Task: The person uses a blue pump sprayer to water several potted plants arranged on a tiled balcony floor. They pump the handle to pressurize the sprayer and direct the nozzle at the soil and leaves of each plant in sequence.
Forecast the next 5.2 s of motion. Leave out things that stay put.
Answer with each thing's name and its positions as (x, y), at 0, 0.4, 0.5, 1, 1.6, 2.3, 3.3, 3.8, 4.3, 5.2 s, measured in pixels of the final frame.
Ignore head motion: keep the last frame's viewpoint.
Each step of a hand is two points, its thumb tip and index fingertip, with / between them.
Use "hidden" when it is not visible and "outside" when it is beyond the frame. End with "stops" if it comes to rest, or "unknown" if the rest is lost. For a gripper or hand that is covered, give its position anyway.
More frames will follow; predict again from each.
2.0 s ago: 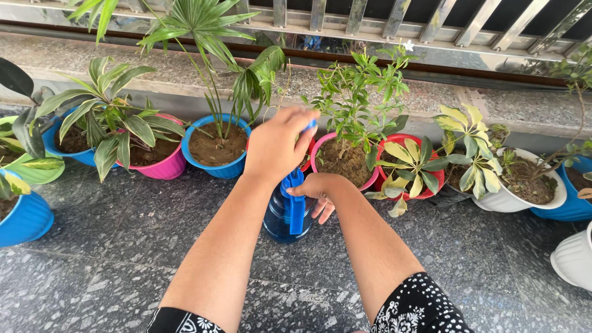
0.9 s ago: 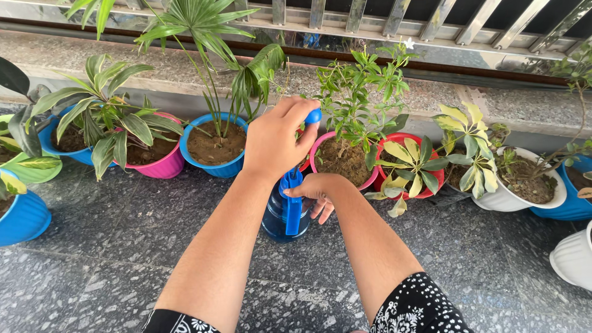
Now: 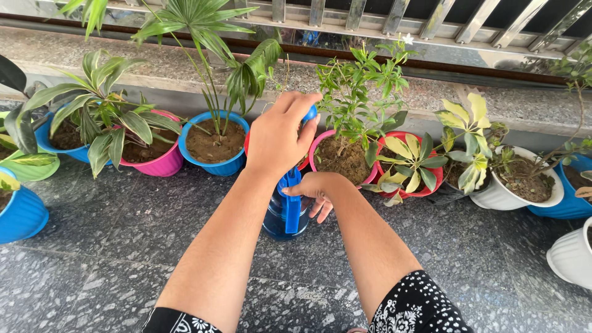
blue pump sprayer: (287, 203) (283, 205) (283, 204) (287, 202) (285, 204) (284, 203) (284, 201) (281, 203) (274, 203) (282, 202)
left hand: (314, 123)/(317, 105) (306, 160)/(309, 141) (298, 173)/(303, 158) (316, 119)/(317, 100) (290, 175)/(300, 158) (296, 169)/(301, 149) (296, 162)/(294, 153) (279, 150)/(274, 185) (283, 159)/(277, 177) (283, 153)/(272, 169)
right hand: (281, 193)/(295, 201) (284, 189)/(289, 195) (285, 189)/(290, 198) (282, 192)/(295, 202) (280, 190)/(291, 195) (284, 186)/(289, 194) (282, 184)/(286, 195) (284, 154)/(276, 178) (273, 149)/(272, 171) (282, 147)/(277, 159)

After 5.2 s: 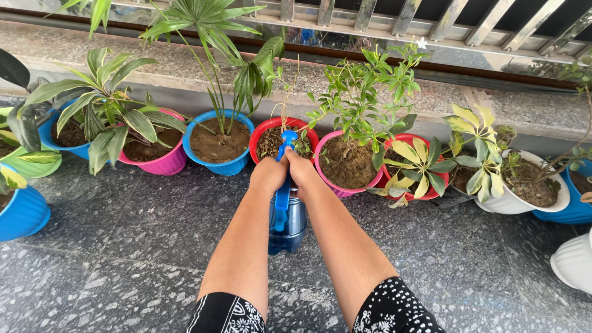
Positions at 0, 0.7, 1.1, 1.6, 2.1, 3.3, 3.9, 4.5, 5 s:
left hand: (287, 154)/(276, 170) (295, 155)/(285, 168) (295, 154)/(284, 168) (292, 159)/(285, 168) (297, 154)/(288, 168) (289, 158)/(282, 168) stops
right hand: (287, 148)/(281, 160) (295, 146)/(286, 162) (295, 143)/(287, 161) (294, 147)/(286, 162) (298, 140)/(287, 159) (290, 148)/(281, 162) (285, 149)/(278, 163) (291, 145)/(283, 162) (288, 145)/(281, 164)

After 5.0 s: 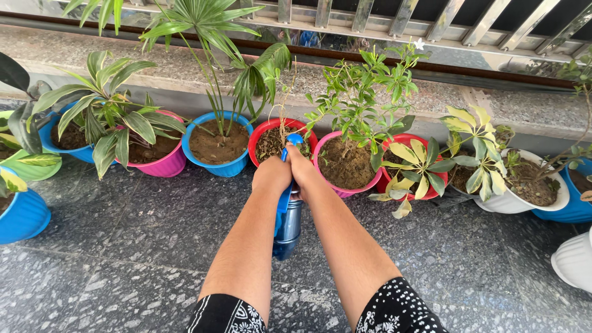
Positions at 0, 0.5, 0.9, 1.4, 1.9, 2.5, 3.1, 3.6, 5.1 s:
blue pump sprayer: (287, 205) (282, 205) (288, 203) (291, 200) (287, 200) (273, 203) (275, 203) (282, 203) (278, 200)
left hand: (289, 158)/(282, 168) (284, 160)/(279, 168) (290, 156)/(283, 168) (294, 157)/(287, 167) (290, 158)/(283, 168) (270, 145)/(265, 170) (280, 148)/(269, 170) (285, 152)/(280, 163) (282, 154)/(273, 168)
right hand: (289, 145)/(281, 164) (286, 148)/(279, 163) (291, 143)/(282, 161) (294, 147)/(290, 161) (291, 148)/(284, 162) (271, 140)/(265, 176) (264, 151)/(272, 168) (273, 152)/(274, 164) (279, 146)/(278, 161)

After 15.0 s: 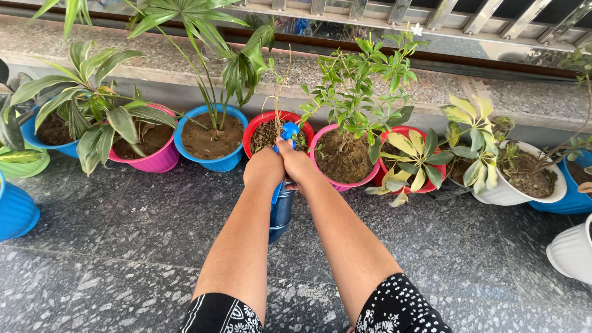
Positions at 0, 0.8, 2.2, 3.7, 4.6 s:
blue pump sprayer: (278, 192) (273, 197) (274, 196) (291, 201) (283, 196)

